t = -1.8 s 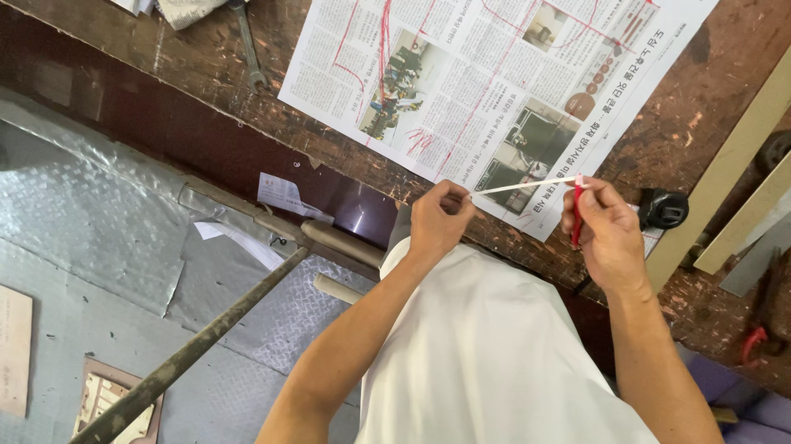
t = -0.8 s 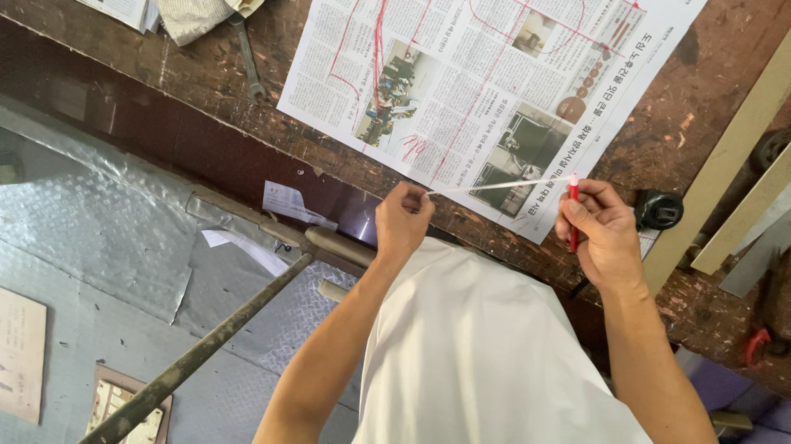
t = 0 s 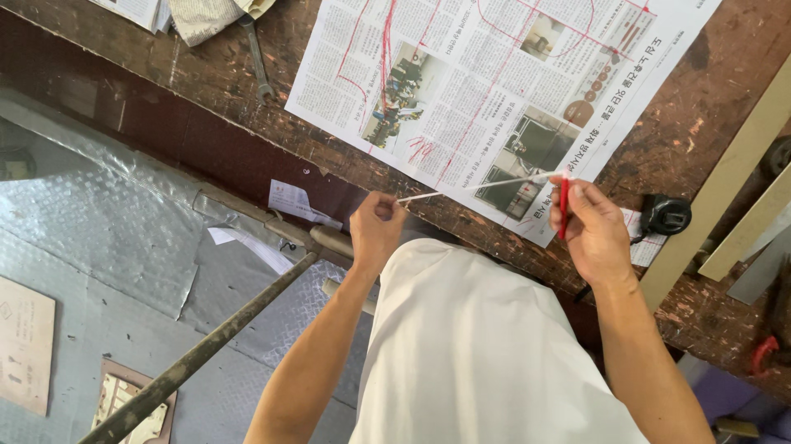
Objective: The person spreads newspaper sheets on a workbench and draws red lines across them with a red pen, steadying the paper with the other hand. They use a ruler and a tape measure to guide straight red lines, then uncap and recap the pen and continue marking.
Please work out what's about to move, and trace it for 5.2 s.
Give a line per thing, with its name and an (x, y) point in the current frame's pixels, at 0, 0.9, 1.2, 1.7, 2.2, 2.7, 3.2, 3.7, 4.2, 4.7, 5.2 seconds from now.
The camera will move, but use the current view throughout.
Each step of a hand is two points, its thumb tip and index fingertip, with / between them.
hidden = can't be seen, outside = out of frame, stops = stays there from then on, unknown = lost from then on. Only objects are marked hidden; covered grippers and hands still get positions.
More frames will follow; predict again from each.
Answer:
red peel-off grease pencil: (564, 206) (551, 233) (544, 236) (542, 220) (549, 219) (586, 226) (557, 252) (539, 257) (553, 260) (572, 247) (578, 235)
thin white paper strip: (478, 186) (459, 214) (450, 199) (453, 204) (436, 215) hidden hidden hidden hidden hidden hidden
left hand: (399, 205)/(394, 201) (380, 216)/(374, 214) (376, 223)/(369, 220) (369, 227)/(362, 227) (353, 244)/(348, 241) (295, 277)/(277, 252) (512, 228)/(527, 194) stops
right hand: (572, 192)/(558, 183) (563, 190)/(533, 202) (552, 205)/(527, 219) (547, 205)/(536, 198) (554, 201)/(533, 196) (586, 218)/(582, 198) (541, 245)/(542, 231) (529, 245)/(529, 232) (537, 247)/(536, 236) (554, 235)/(557, 224) (557, 223)/(560, 214)

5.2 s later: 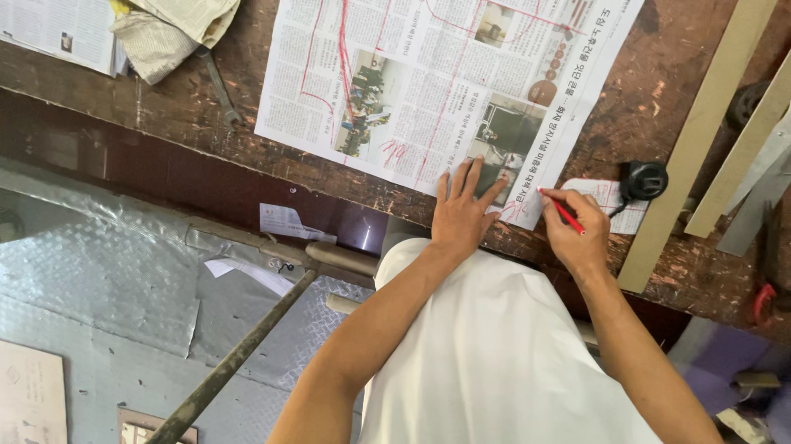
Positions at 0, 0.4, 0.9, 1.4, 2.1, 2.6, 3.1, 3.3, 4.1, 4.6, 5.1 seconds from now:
red peel-off grease pencil: (564, 212) (560, 211) (513, 198) (510, 193) (495, 194) (492, 197) (485, 210) (501, 194) (513, 198) (503, 194) (513, 194)
left hand: (497, 216)/(506, 178) (495, 217)/(505, 178) (514, 194)/(520, 178) (507, 199)/(512, 180) (506, 196)/(510, 176) (507, 194)/(508, 178) (492, 190)/(497, 183) (503, 194)/(505, 180) (515, 199)/(524, 185) (503, 181)/(504, 162) (499, 181)/(498, 177)
right hand: (542, 203)/(543, 194) (544, 204)/(548, 197) (520, 210)/(522, 183) (539, 185)/(530, 176) (523, 194)/(516, 190) (521, 196)/(516, 190) (515, 193)/(507, 189) (522, 190)/(518, 184) (535, 194)/(531, 191) (501, 232)/(497, 207) (512, 202)/(510, 188)

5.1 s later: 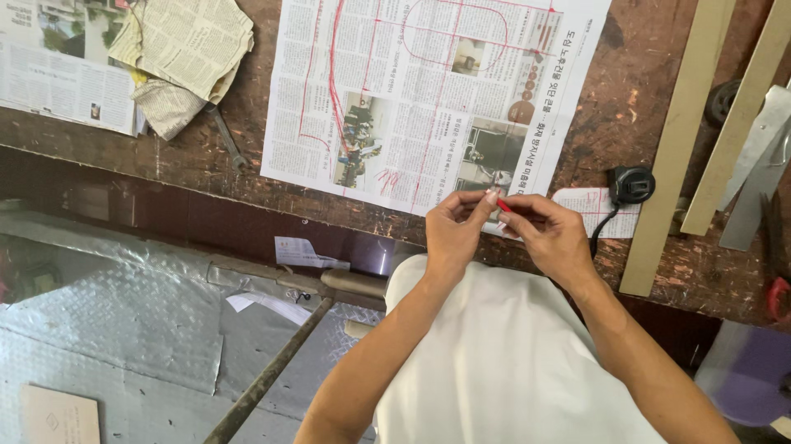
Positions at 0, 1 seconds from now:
left hand: (491, 197)/(492, 193) (450, 207)/(450, 211)

